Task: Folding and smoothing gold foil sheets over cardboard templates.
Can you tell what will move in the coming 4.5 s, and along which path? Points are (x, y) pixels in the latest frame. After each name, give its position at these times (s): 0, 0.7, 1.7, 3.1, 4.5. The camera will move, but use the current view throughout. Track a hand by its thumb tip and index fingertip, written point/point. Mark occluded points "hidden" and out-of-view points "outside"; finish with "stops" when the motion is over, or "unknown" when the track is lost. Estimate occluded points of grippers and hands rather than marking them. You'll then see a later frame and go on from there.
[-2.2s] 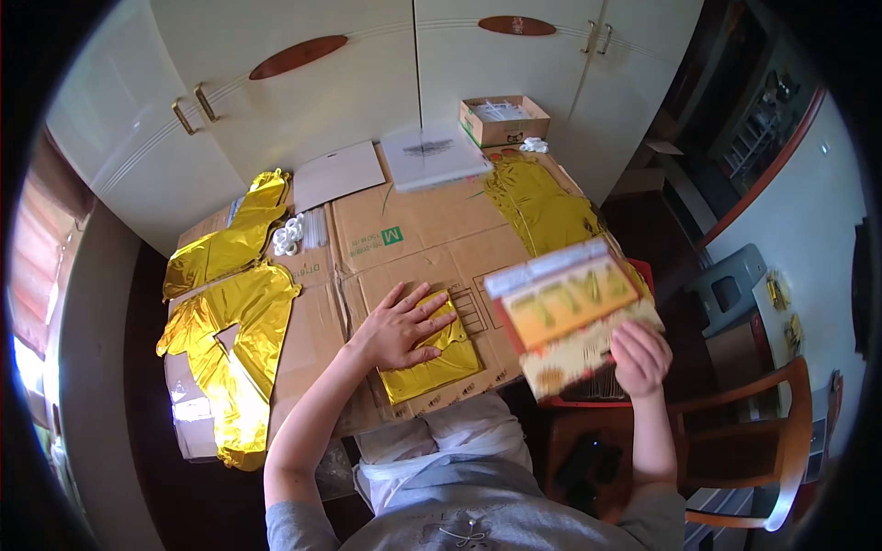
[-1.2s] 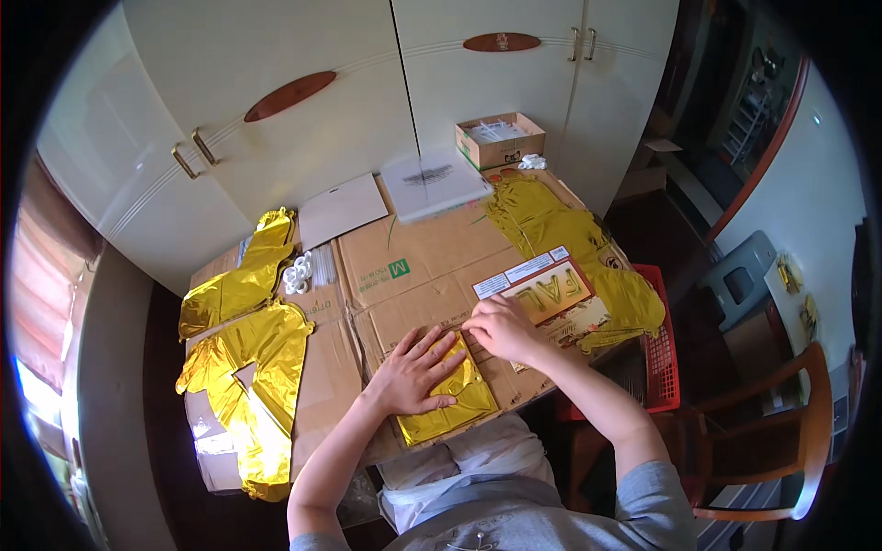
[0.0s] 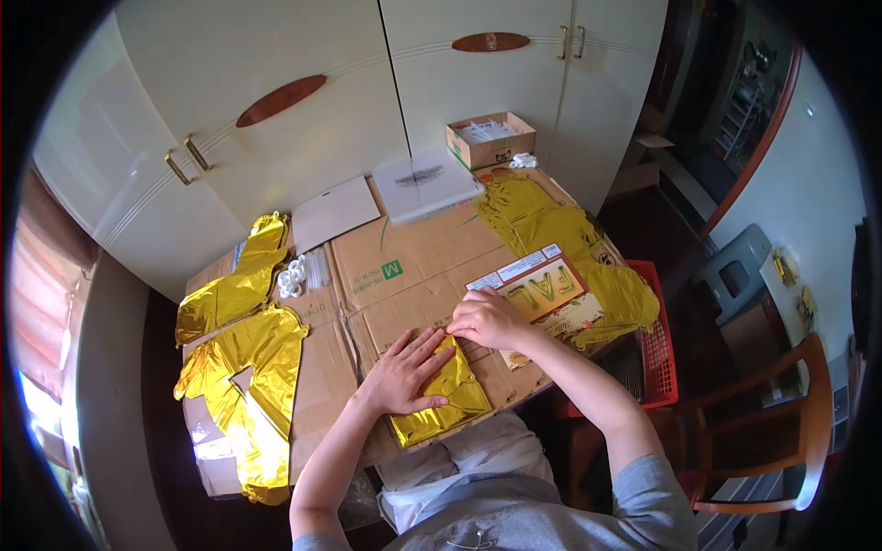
folded gold foil balloon: (437, 394) (437, 398) (435, 393) (437, 416) (434, 423)
FALL printed card with white back: (537, 303) (537, 303) (537, 303) (537, 303) (459, 398)
right hand: (456, 334)/(453, 331) (462, 363)/(451, 338) (464, 374)/(459, 345) (414, 391)/(388, 360) (481, 354)/(470, 355)

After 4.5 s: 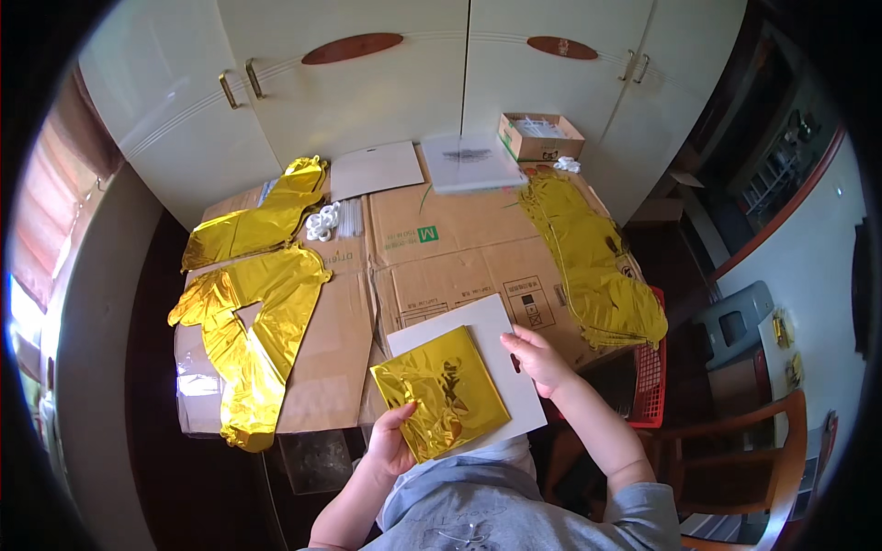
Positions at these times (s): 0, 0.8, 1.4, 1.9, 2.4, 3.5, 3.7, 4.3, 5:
folded gold foil balloon: (441, 393) (459, 388) (447, 386) (438, 384) (400, 397) (398, 386) (402, 385) (408, 395) (434, 414)
FALL printed card with white back: (466, 375) (468, 378) (452, 378) (441, 376) (402, 387) (400, 372) (405, 370) (409, 386) (436, 409)
clear plastic bag with warning text: (471, 163) (471, 163) (471, 163) (471, 163) (471, 163) (471, 163) (471, 163) (474, 166) (488, 295)
left hand: (403, 403)/(432, 392) (426, 415)/(413, 403) (414, 402)/(424, 387) (408, 404)/(418, 389) (379, 423)/(384, 407) (381, 438)/(383, 415) (392, 431)/(387, 407) (389, 429)/(389, 415) (407, 436)/(414, 423)
right hand: (502, 332)/(489, 332) (493, 359)/(487, 340) (487, 355)/(477, 335) (478, 373)/(465, 342) (446, 298)/(432, 283) (567, 167)/(570, 169) (544, 168)/(546, 153) (479, 208)/(484, 204) (469, 329)/(471, 305)

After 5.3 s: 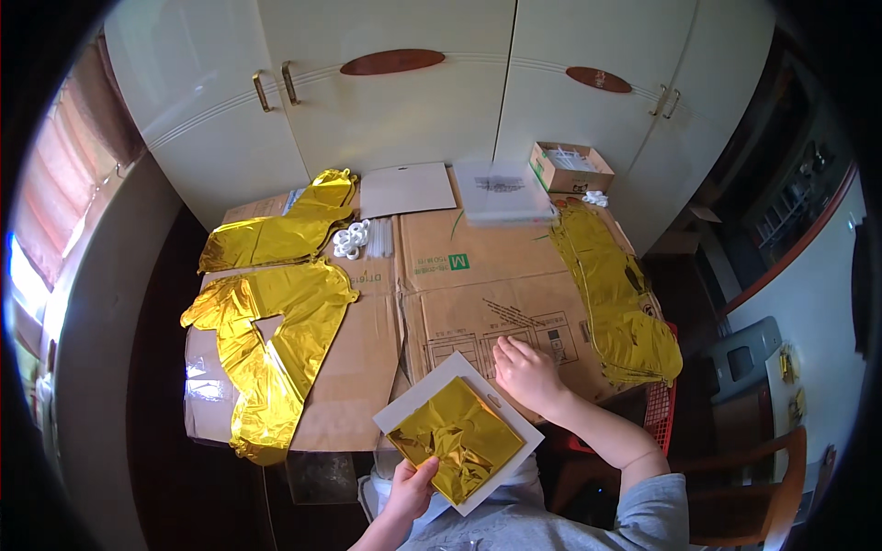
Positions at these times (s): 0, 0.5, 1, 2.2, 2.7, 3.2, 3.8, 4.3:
folded gold foil balloon: (456, 438) (454, 441) (456, 439) (450, 424) (445, 440) (447, 417) (452, 403) (457, 396)
FALL printed card with white back: (458, 433) (458, 435) (460, 434) (457, 416) (444, 432) (446, 411) (449, 398) (452, 391)
clear plastic bag with warning text: (513, 332) (510, 335) (509, 343) (470, 380) (450, 403) (446, 408) (448, 406) (450, 400)
left hand: (431, 460)/(438, 449) (428, 461)/(435, 448) (430, 457)/(436, 445) (441, 450)/(447, 437) (430, 486)/(444, 478) (435, 465)/(441, 462) (439, 449)/(445, 456) (443, 451)/(450, 456)
right hand: (497, 364)/(499, 349) (493, 368)/(493, 356) (495, 375)/(501, 372) (469, 422)/(473, 416) (454, 439)/(455, 434) (452, 451)/(451, 445) (453, 455)/(446, 442) (455, 447)/(446, 429)

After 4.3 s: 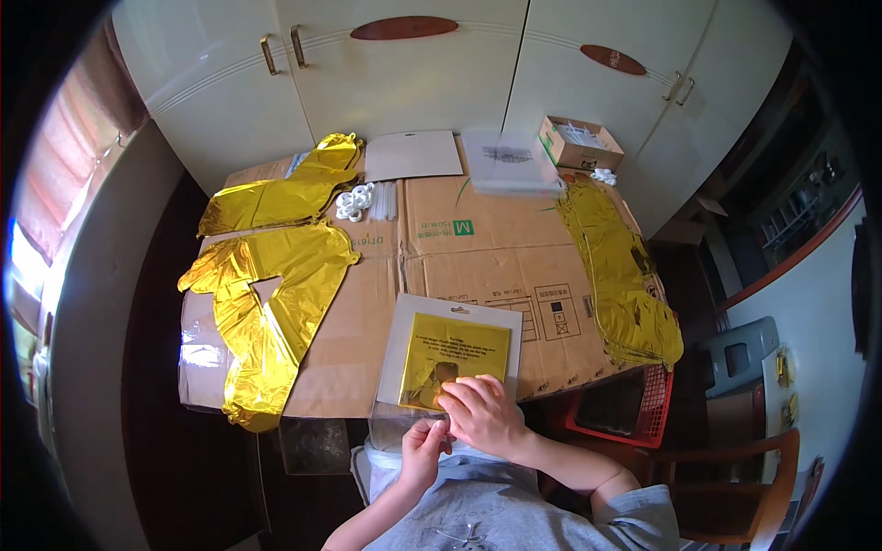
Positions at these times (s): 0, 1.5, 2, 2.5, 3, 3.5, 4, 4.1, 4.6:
folded gold foil balloon: (456, 365) (454, 346) (453, 347) (455, 346) (456, 341) (460, 318) (466, 310) (466, 309) (462, 303)
FALL printed card with white back: (452, 360) (450, 341) (449, 341) (451, 340) (451, 336) (456, 318) (461, 313) stops
clear plastic bag with warning text: (449, 368) (449, 350) (448, 350) (450, 349) (450, 345) (454, 330) (459, 329) (460, 326) (456, 318)
small white ribbon roll: hidden hidden hidden hidden hidden hidden (343, 195) (338, 187) (374, 250)
left hand: (439, 422)/(446, 427) (412, 419)/(412, 391) (427, 419)/(431, 395) (412, 403)/(418, 386) (415, 383)/(439, 385) (347, 241)/(346, 239) (342, 198)/(339, 200) (339, 197)/(337, 198) (438, 364)/(449, 345)
right hand: (452, 417)/(444, 398) (462, 400)/(459, 383) (466, 398)/(463, 383) (469, 399)/(464, 386) (471, 391)/(466, 378) (487, 357)/(480, 346) (494, 344)/(488, 334) (494, 341)/(488, 331) (493, 331)/(486, 321)

